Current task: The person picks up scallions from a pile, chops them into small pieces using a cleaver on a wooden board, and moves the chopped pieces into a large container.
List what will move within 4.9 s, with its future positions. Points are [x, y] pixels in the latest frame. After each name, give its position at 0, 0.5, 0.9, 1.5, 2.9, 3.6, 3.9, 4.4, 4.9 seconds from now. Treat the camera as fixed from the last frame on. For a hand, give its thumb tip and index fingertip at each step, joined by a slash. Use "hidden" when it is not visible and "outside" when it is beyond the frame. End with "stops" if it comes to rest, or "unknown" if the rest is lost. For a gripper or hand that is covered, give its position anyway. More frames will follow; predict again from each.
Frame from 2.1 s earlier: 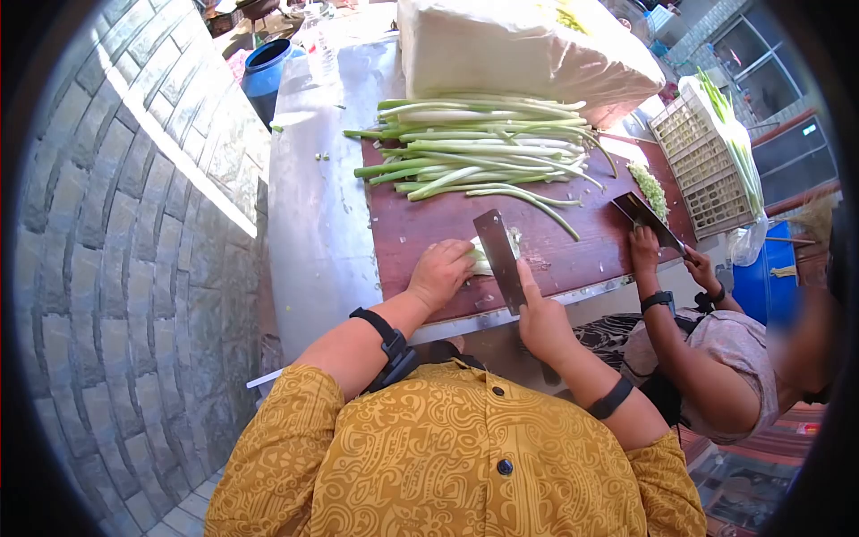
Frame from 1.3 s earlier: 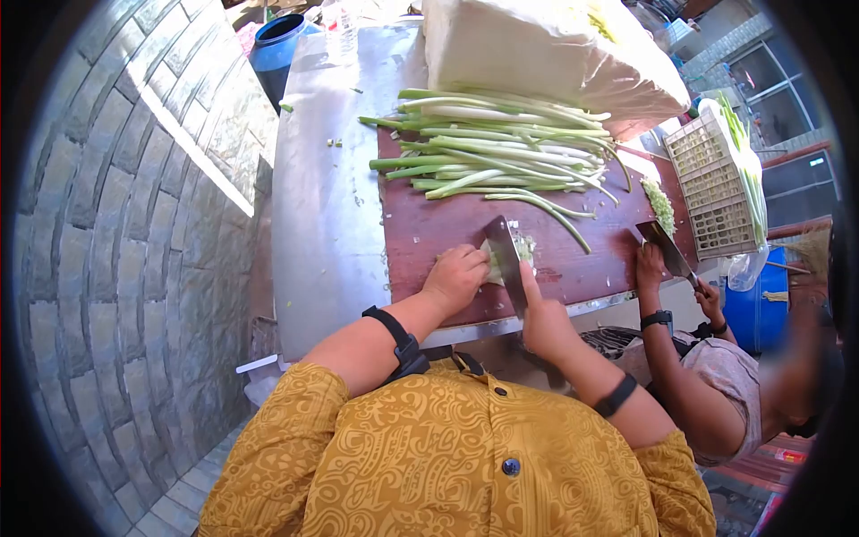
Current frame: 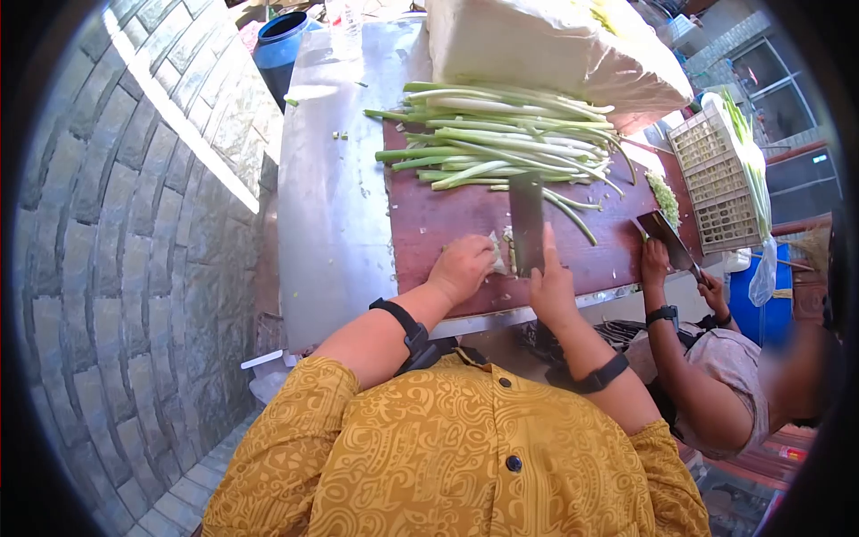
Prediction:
steel cleaver with black handle: [528, 223] [509, 249] [530, 229] [520, 254] [510, 255] [490, 223] [522, 230] [501, 257] [505, 227]
right hand: [536, 272]/[552, 225] [532, 298]/[530, 244] [529, 273]/[555, 231] [540, 308]/[547, 256] [531, 310]/[538, 257] [508, 276]/[514, 220] [529, 276]/[549, 228] [528, 311]/[526, 256] [510, 282]/[526, 231]

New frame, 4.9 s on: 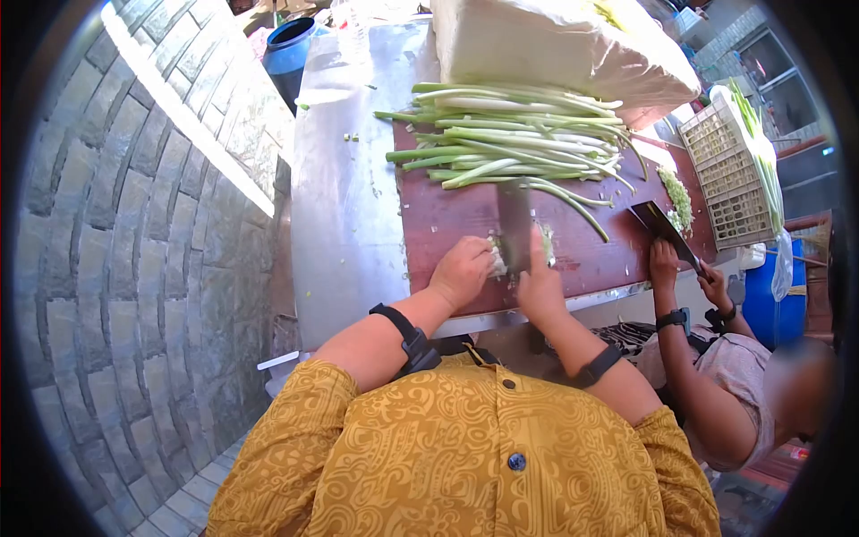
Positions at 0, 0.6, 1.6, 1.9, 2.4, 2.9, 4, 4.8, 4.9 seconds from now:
steel cleaver with black handle: [515, 226] [512, 251] [492, 227] [531, 224] [510, 256] [496, 242] [500, 259] [507, 241] [504, 246]
right hand: [522, 280]/[537, 229] [537, 305]/[540, 252] [518, 281]/[518, 225] [530, 272]/[556, 229] [535, 312]/[536, 257] [520, 295]/[518, 241] [526, 314]/[526, 260] [528, 293]/[537, 238] [527, 300]/[531, 245]

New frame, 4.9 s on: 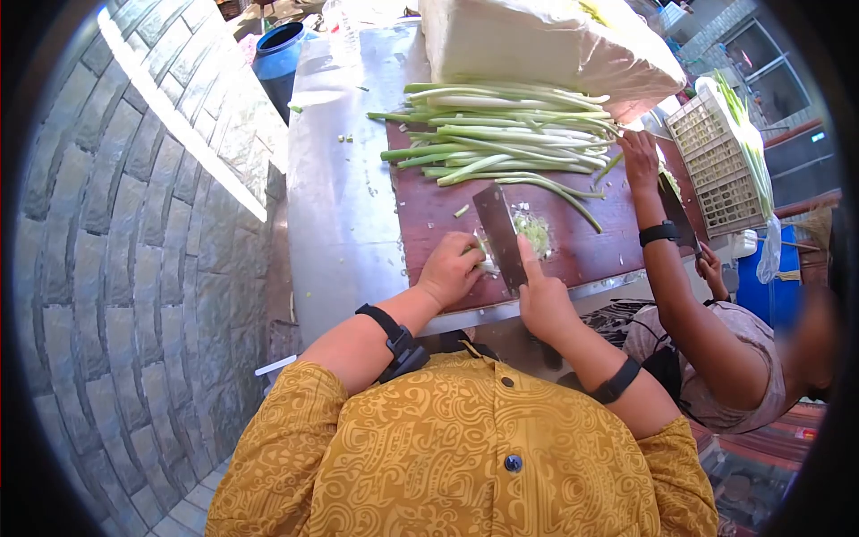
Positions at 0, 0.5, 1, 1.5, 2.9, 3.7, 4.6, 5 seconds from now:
steel cleaver with black handle: [501, 236] [488, 247] [512, 225] [490, 244] [486, 250] [496, 228] [490, 229] [474, 248]
bunch of short scallion stalks: [483, 255] [482, 257] [484, 259] [477, 257] [473, 257] [473, 257] [471, 261] [467, 263]
left hand: [479, 267]/[481, 257] [480, 266]/[482, 259] [483, 268]/[483, 256] [472, 265]/[470, 254] [465, 267]/[466, 261] [467, 273]/[468, 264] stops
right hand: [526, 289]/[528, 235] [517, 297]/[510, 242] [520, 274]/[539, 224] [518, 294]/[515, 241] [515, 300]/[511, 246] [517, 283]/[525, 230] [509, 278]/[517, 225] [504, 298]/[495, 244]

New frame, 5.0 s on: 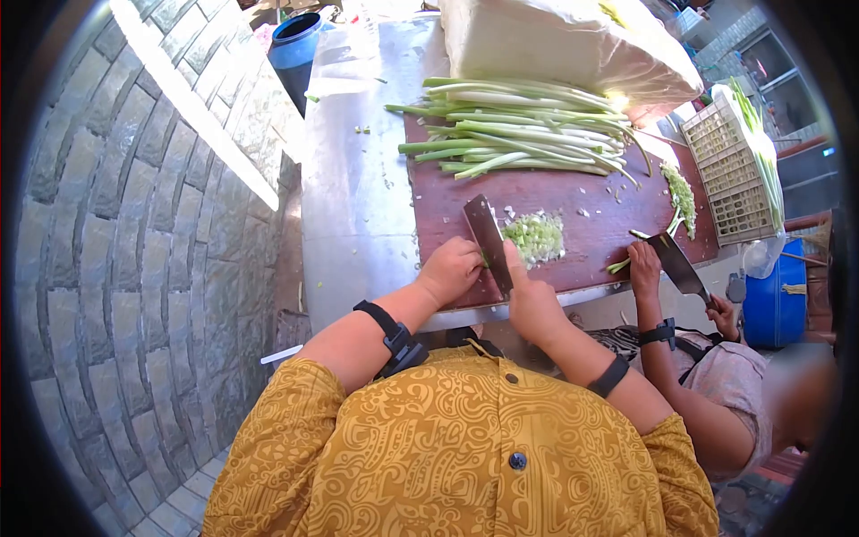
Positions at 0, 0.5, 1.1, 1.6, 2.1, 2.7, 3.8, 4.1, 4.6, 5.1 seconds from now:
steel cleaver with black handle: [490, 244] [501, 220] [493, 245] [582, 242] [574, 246] [584, 259] [523, 251] [524, 259] [525, 264] [513, 266]
small scallion piece: [476, 203] [476, 203] [480, 203] [484, 203] hidden hidden [491, 258] stops
left hand: [478, 268]/[480, 264] [478, 272]/[480, 267] [481, 260]/[482, 254] [476, 212]/[478, 205] [476, 213]/[477, 211] [485, 218]/[490, 213] [483, 257]/[478, 251] [482, 263]/[482, 258] [491, 260]/[488, 257] [492, 261]/[487, 259]
right hand: [517, 296]/[511, 241] [511, 270]/[526, 222] [518, 296]/[516, 242] [586, 290]/[604, 245] [582, 297]/[597, 248] [590, 310]/[607, 263] [545, 297]/[550, 248] [547, 304]/[551, 255] [548, 312]/[552, 265] [539, 321]/[534, 267]

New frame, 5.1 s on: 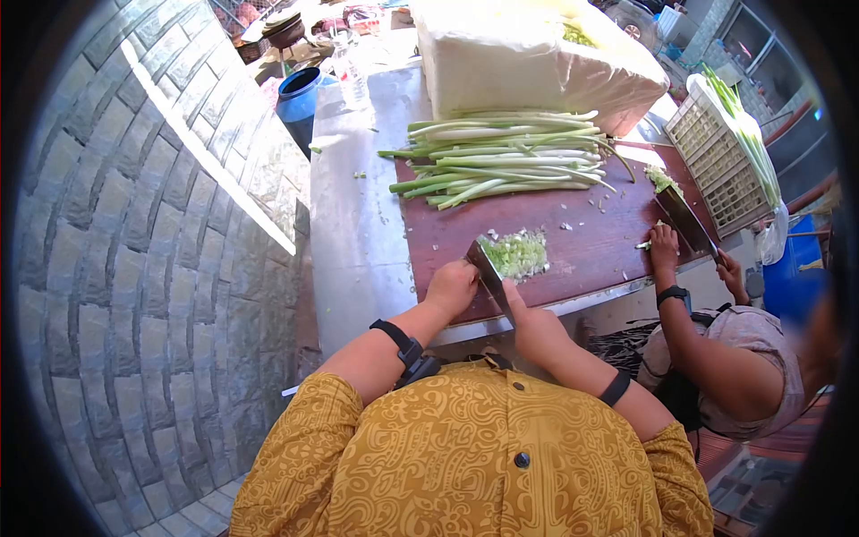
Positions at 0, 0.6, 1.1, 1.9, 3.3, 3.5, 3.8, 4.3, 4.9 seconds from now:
steel cleaver with black handle: [491, 279] [499, 262] [486, 277] [480, 252] [584, 230] [608, 237] [584, 242] [550, 244] [528, 254]
pile of chopped scallions: [517, 255] [517, 255] [517, 255] [517, 255] [517, 255] [517, 255] [517, 255] [536, 247] [526, 250]
left hand: [476, 279]/[472, 277] [477, 285]/[471, 281] [474, 289]/[472, 284] [477, 287]/[474, 286] [530, 293]/[517, 241] unknown
right hand: [522, 327]/[511, 278] [520, 306]/[524, 260] [517, 324]/[507, 275] [503, 297]/[502, 252] [593, 267]/[602, 235] [611, 269]/[621, 242] [598, 272]/[603, 240] [561, 276]/[565, 241] [535, 288]/[543, 252]

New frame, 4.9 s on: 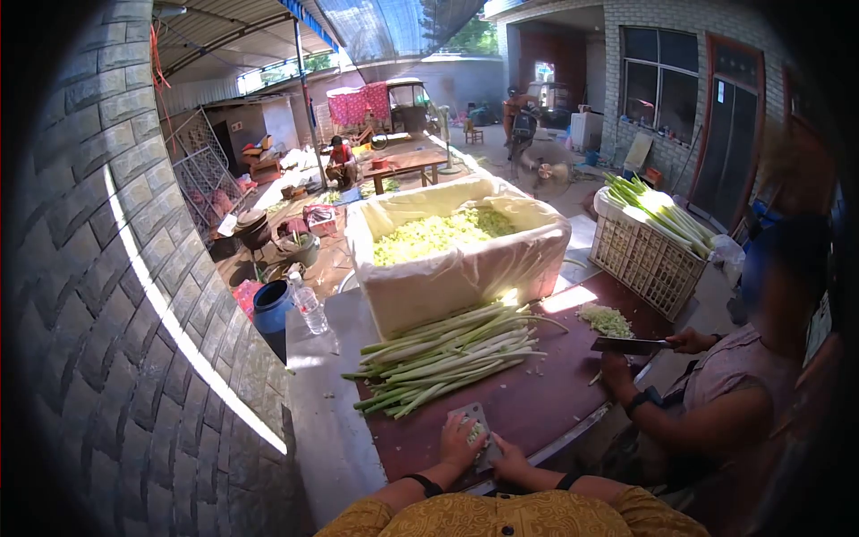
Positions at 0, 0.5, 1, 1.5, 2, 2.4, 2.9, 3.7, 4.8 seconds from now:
steel cleaver with black handle: [478, 435] [470, 441] [459, 379] [465, 264] [492, 219] [491, 280] [524, 423] [464, 440] [447, 446]
pile of chopped scallions: [475, 432] [468, 435] [457, 362] [462, 249] hidden hidden hidden hidden hidden
left hand: [485, 435]/[474, 421] [474, 437]/[466, 425] [466, 366]/[454, 352] [474, 254]/[462, 245] [434, 203]/[419, 194] [441, 276]/[447, 266] [444, 467]/[433, 433] [453, 475]/[426, 435] [450, 460]/[427, 435]
right hand: [491, 459]/[491, 429] [478, 467]/[477, 437] [467, 406]/[463, 375] [474, 282]/[464, 265] [492, 227]/[491, 228] [511, 299]/[499, 282] [538, 445]/[538, 417] [487, 461]/[484, 432] [466, 472]/[460, 445]

